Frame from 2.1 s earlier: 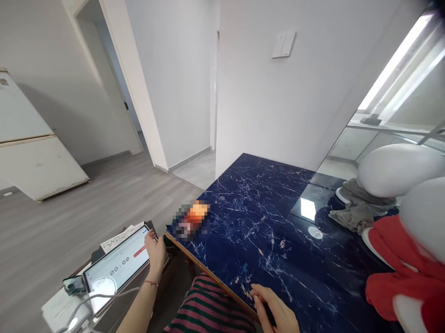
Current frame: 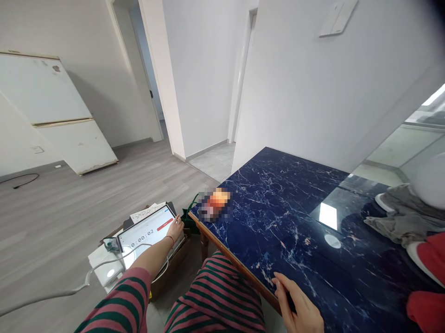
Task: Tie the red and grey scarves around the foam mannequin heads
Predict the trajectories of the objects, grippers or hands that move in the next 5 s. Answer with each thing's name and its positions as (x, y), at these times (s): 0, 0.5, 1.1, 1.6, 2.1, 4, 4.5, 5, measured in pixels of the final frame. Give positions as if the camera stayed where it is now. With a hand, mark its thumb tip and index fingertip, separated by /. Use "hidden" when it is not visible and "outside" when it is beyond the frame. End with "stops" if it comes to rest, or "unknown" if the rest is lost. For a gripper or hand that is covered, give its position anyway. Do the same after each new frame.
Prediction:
bright red scarf: hidden outside outside outside outside outside outside (381, 300)
left hand: (181, 227)/(186, 224) (182, 225)/(185, 225) (181, 226)/(185, 225) (185, 228)/(188, 226) (185, 225)/(186, 228) outside outside (389, 259)/(383, 214)
right hand: (278, 290)/(274, 277) (293, 297)/(285, 280) (201, 205)/(222, 198) (204, 201)/(223, 191) (203, 202)/(219, 187) unknown

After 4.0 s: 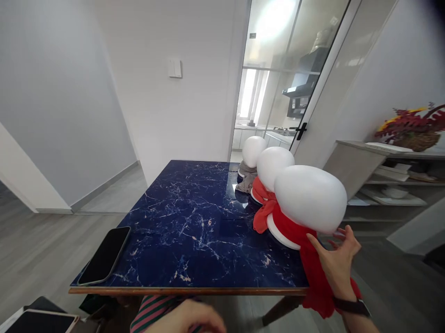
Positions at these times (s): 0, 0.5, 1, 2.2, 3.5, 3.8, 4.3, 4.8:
white foam mannequin head: (309, 203) (308, 203) (247, 185) (195, 175) (200, 175) stops
bright red scarf: (306, 248) (302, 240) (234, 239) (194, 225) (196, 230) stops
left hand: (214, 312)/(220, 295) (297, 240)/(282, 203) (229, 212)/(223, 188) (180, 198)/(179, 190) (191, 206)/(191, 206) (192, 211)/(193, 208) (191, 211)/(193, 213) (187, 212)/(190, 209)
right hand: (309, 234)/(348, 224) (301, 231)/(304, 220) (236, 215)/(242, 201) (206, 200)/(209, 194) (200, 211)/(196, 210) (196, 214)/(196, 210) (198, 213)/(196, 212) (201, 211)/(198, 210)

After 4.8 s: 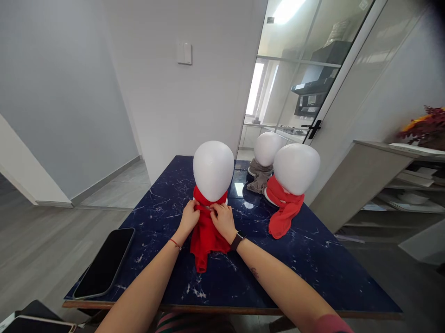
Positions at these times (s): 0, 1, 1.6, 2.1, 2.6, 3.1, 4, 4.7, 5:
bright red scarf: (206, 231) (204, 221) (206, 217) (207, 215) (209, 225) (209, 231) (217, 216) (200, 196) (237, 193)
left hand: (197, 213)/(200, 209) (192, 211)/(189, 210) (189, 210)/(189, 204) (181, 202)/(185, 204) (206, 217)/(203, 226) (204, 218)/(213, 212) (174, 202)/(180, 197) (201, 210)/(197, 198) (192, 209)/(193, 199)
right hand: (213, 211)/(209, 211) (213, 210)/(210, 213) (223, 206)/(219, 209) (239, 199)/(234, 199) (235, 196)/(235, 196) (230, 204)/(232, 197) (234, 209)/(235, 197) (207, 121)/(199, 120) (280, 142)/(272, 133)

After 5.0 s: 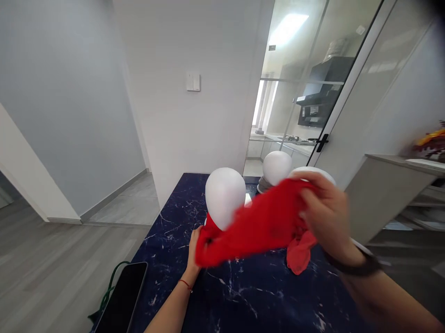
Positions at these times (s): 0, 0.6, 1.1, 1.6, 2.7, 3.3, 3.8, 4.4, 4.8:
white foam mannequin head: (225, 198) (225, 198) (225, 198) (225, 198) (225, 198) (225, 200) (207, 180) (192, 163) (192, 169)
bright red scarf: (254, 227) (264, 248) (208, 228) (254, 265) (250, 235) (252, 226) (249, 224) (232, 217) (232, 217)
right hand: (303, 188)/(294, 179) (288, 267)/(275, 247) (243, 158)/(237, 155) (276, 243)/(264, 233) (261, 237)/(253, 222) (230, 237)/(235, 216) (236, 229)/(236, 217) (234, 232)/(232, 221) (235, 232)/(231, 222)

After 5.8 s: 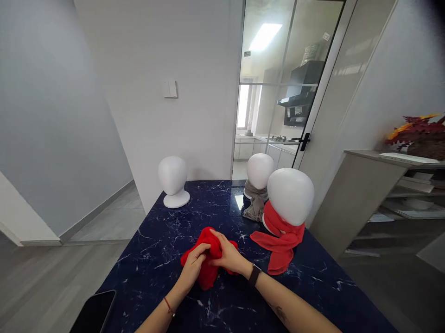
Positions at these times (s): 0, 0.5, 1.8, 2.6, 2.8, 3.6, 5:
bright red scarf: (208, 254) (200, 195) (189, 202) stops
white foam mannequin head: (291, 198) (291, 198) (289, 196) (291, 198) (295, 199) (219, 210) (218, 213)
coral red scarf: (282, 239) (282, 239) (279, 240) (278, 238) (280, 239) (231, 259) (221, 258)
left hand: (206, 256)/(214, 250) (190, 253)/(196, 240) (231, 254)/(237, 241) (280, 237)/(271, 216) (281, 240)/(274, 220) (221, 246)/(213, 236) (209, 252)/(202, 242)
right hand: (209, 262)/(210, 232) (202, 200)/(206, 186) (299, 224)/(300, 221) (292, 228)/(303, 225) (296, 232)/(306, 227) (243, 245)/(242, 243) (231, 248)/(234, 240)

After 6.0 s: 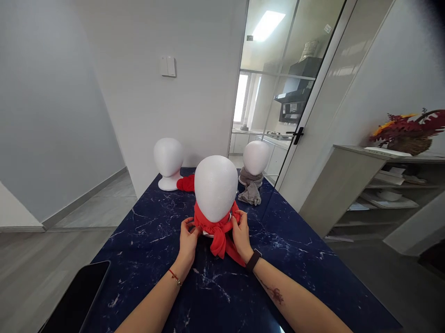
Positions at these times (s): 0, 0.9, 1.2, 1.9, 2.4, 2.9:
left hand: (201, 224)/(193, 218) (209, 228)/(208, 226) (198, 225)/(197, 223) (189, 219)/(187, 220) (201, 230)/(200, 229) (206, 238)/(203, 241)
right hand: (234, 216)/(235, 213) (227, 220)/(230, 215) (236, 216)/(238, 213) (248, 204)/(250, 205) (231, 219)/(231, 220) (235, 221)/(234, 224)

